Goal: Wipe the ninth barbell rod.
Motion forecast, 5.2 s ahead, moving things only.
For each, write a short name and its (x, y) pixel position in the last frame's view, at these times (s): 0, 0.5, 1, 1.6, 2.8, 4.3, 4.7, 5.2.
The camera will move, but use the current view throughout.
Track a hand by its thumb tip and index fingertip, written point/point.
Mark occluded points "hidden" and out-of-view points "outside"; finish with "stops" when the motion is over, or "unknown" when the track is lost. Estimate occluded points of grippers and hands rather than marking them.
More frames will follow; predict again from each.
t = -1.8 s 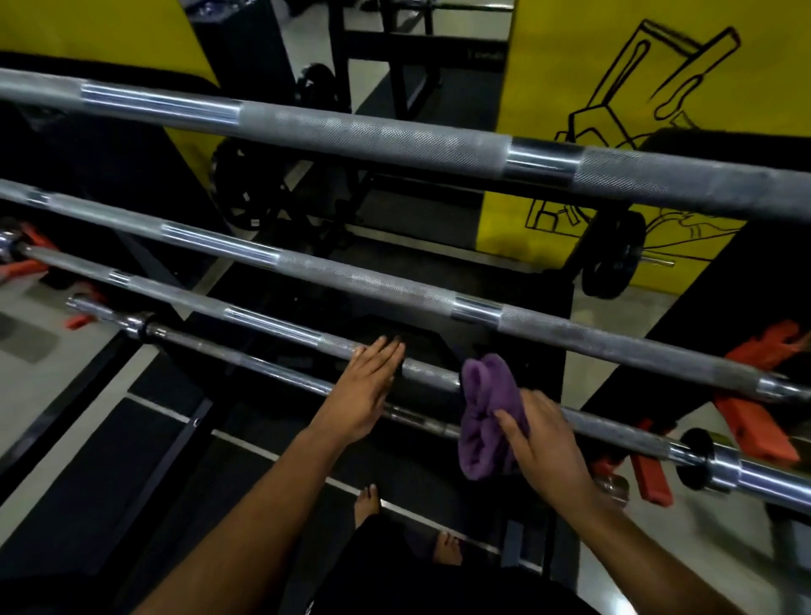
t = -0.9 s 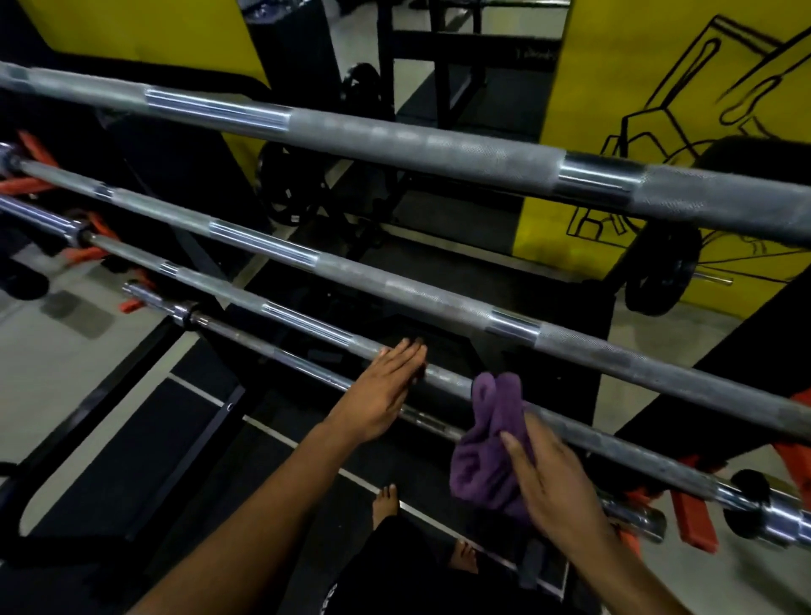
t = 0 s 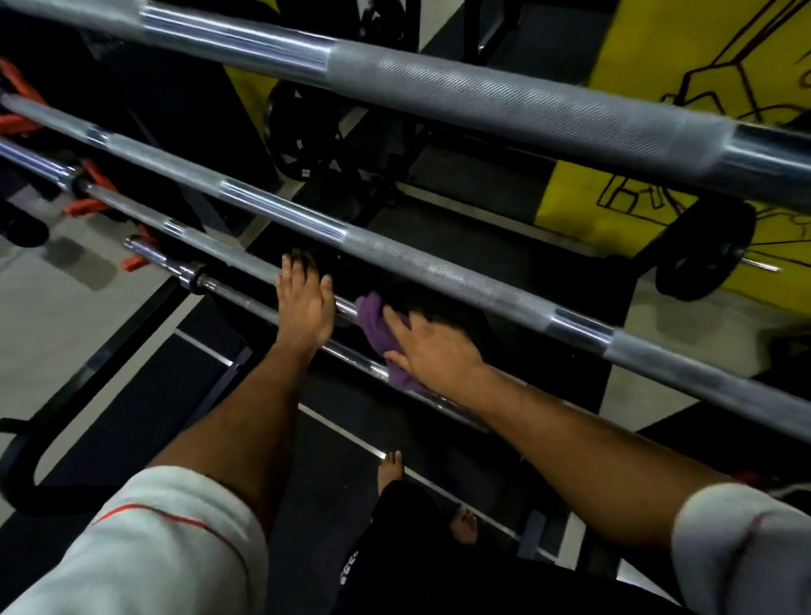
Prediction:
purple cleaning cloth: (383, 337) (430, 357) (402, 348) (283, 288) (301, 210) (401, 384) (506, 393) (407, 350)
left hand: (324, 277)/(305, 257) (323, 277)/(302, 260) (250, 255)/(232, 235) (248, 257)/(237, 235) (283, 248)/(299, 240) (321, 246)/(353, 246) (324, 244)/(357, 243) (323, 246)/(359, 242)
right hand: (391, 355)/(389, 307) (417, 363)/(427, 319) (403, 354)/(408, 314) (289, 303)/(300, 267) (283, 192)/(317, 200) (446, 422)/(434, 374) (542, 421)/(531, 386) (438, 373)/(428, 331)

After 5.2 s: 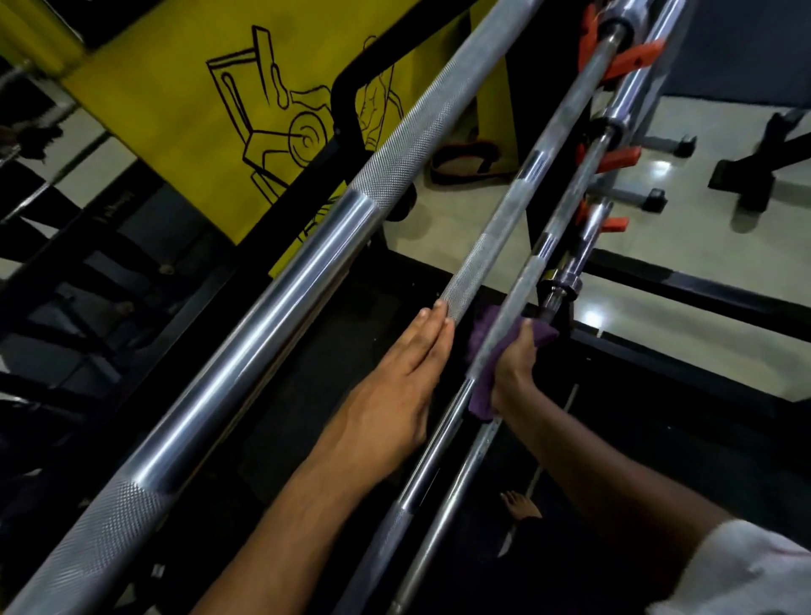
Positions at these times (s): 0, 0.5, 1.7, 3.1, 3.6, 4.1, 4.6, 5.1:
purple cleaning cloth: (499, 353) (536, 270) (428, 475) (361, 589) (387, 527) outside (404, 560) outside
left hand: (423, 386)/(451, 316) (440, 373)/(448, 311) (303, 592)/(312, 506) outside outside outside outside outside
right hand: (526, 319)/(482, 329) (564, 238)/(532, 255) (459, 430)/(429, 449) outside (382, 581)/(375, 530) outside (405, 608)/(385, 544) (486, 608)/(445, 589)

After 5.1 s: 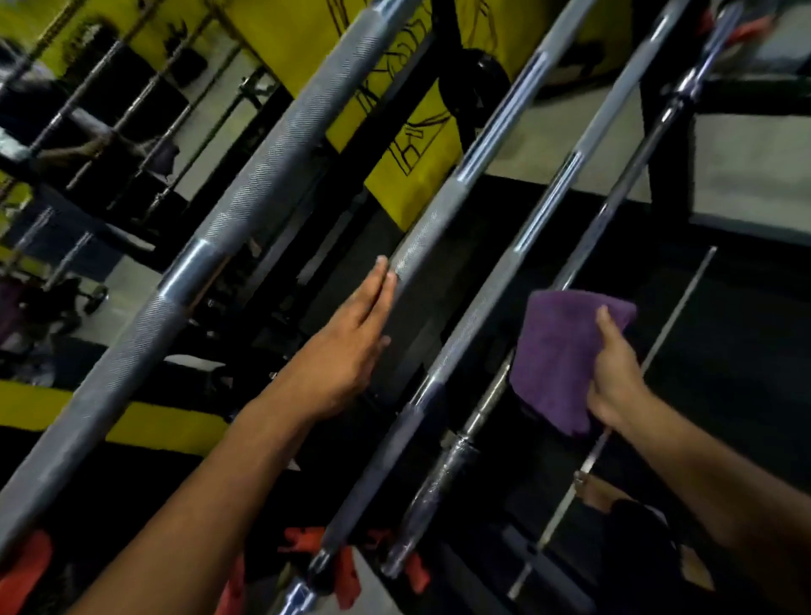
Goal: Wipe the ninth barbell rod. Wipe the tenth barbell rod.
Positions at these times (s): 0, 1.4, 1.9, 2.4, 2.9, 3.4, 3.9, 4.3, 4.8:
purple cleaning cloth: (561, 355) (461, 357) (443, 379) (466, 399) (449, 460) (439, 433) (500, 433) (629, 501) outside
left hand: (384, 333)/(389, 273) (383, 325)/(390, 272) (307, 429)/(305, 372) (306, 424)/(302, 366) (305, 426)/(307, 367) (306, 423)/(303, 366) (303, 424)/(291, 383) outside/(460, 597) outside
right hand: (592, 302)/(554, 310) (485, 320)/(475, 345) (424, 400)/(420, 354) (398, 396)/(416, 372) (436, 457)/(426, 428) (450, 384)/(430, 404) (464, 387)/(454, 405) (603, 462)/(594, 472) outside

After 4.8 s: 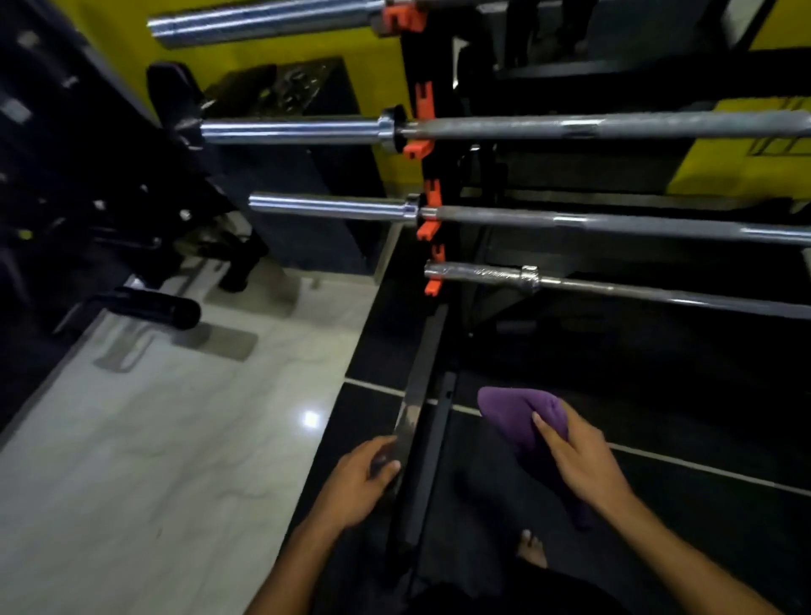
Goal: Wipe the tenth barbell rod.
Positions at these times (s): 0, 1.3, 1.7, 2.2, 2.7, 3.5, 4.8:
purple cleaning cloth: (522, 429) (196, 489) (270, 395) (335, 314) (441, 233) (498, 217) (529, 212)
left hand: (394, 469)/(398, 443) (136, 518)/(152, 496) (209, 407)/(224, 389) (291, 273)/(308, 259) (390, 124)/(417, 108) (421, 115)/(443, 98) (438, 127)/(470, 124)
right hand: (530, 419)/(524, 409) (200, 461)/(202, 470) (285, 360)/(286, 364) (365, 275)/(362, 287) (475, 205)/(482, 207) (477, 206)/(498, 209) (504, 219)/(526, 208)

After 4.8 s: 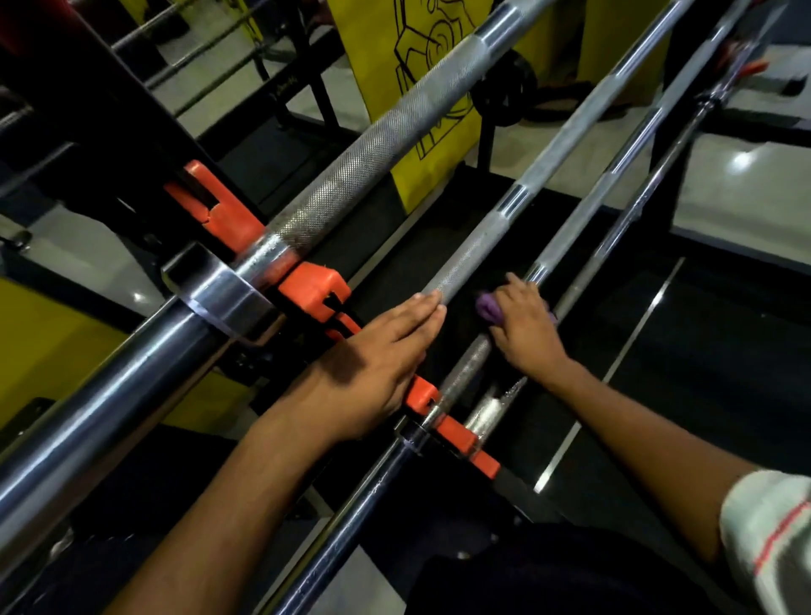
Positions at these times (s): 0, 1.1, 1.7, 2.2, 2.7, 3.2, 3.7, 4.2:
purple cleaning cloth: (501, 308) (465, 377) (489, 339) (577, 253) (523, 284) (580, 214) (539, 354) (447, 428)
left hand: (422, 344)/(436, 303) (428, 314)/(465, 254) (430, 309)/(464, 252) (482, 264)/(499, 212) (483, 264)/(503, 209) (477, 269)/(506, 206) (475, 286)/(501, 224) (377, 542)/(385, 495)
right hand: (489, 337)/(490, 310) (497, 343)/(462, 345) (522, 307)/(496, 313) (625, 209)/(589, 212) (570, 250)/(535, 269) (618, 176)/(619, 194) (548, 286)/(540, 289) (445, 441)/(433, 395)

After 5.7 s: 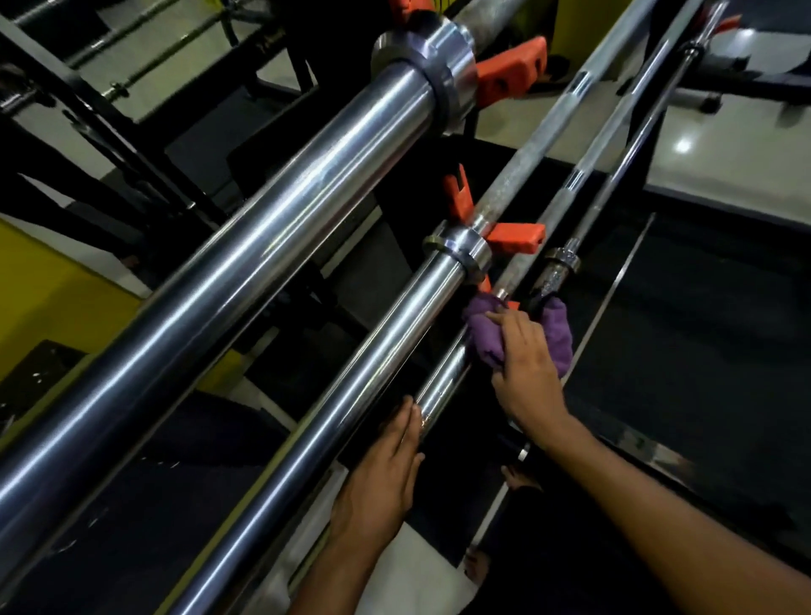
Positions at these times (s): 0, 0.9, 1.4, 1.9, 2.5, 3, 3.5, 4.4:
purple cleaning cloth: (513, 332) (486, 371) (527, 411) (457, 366) (462, 366) (456, 381) (439, 419) (436, 415)
left hand: (422, 453)/(417, 403) (424, 455)/(418, 404) (423, 455)/(416, 403) (391, 508)/(390, 451) (381, 510)/(381, 459) (380, 513)/(380, 461) (379, 529)/(368, 474) (260, 586)/(245, 525)
right hand: (501, 373)/(487, 323) (502, 330)/(475, 334) (544, 369)/(522, 366) (438, 380)/(443, 350) (449, 388)/(443, 362) (455, 395)/(440, 364) (414, 398)/(417, 380) (403, 433)/(411, 404)

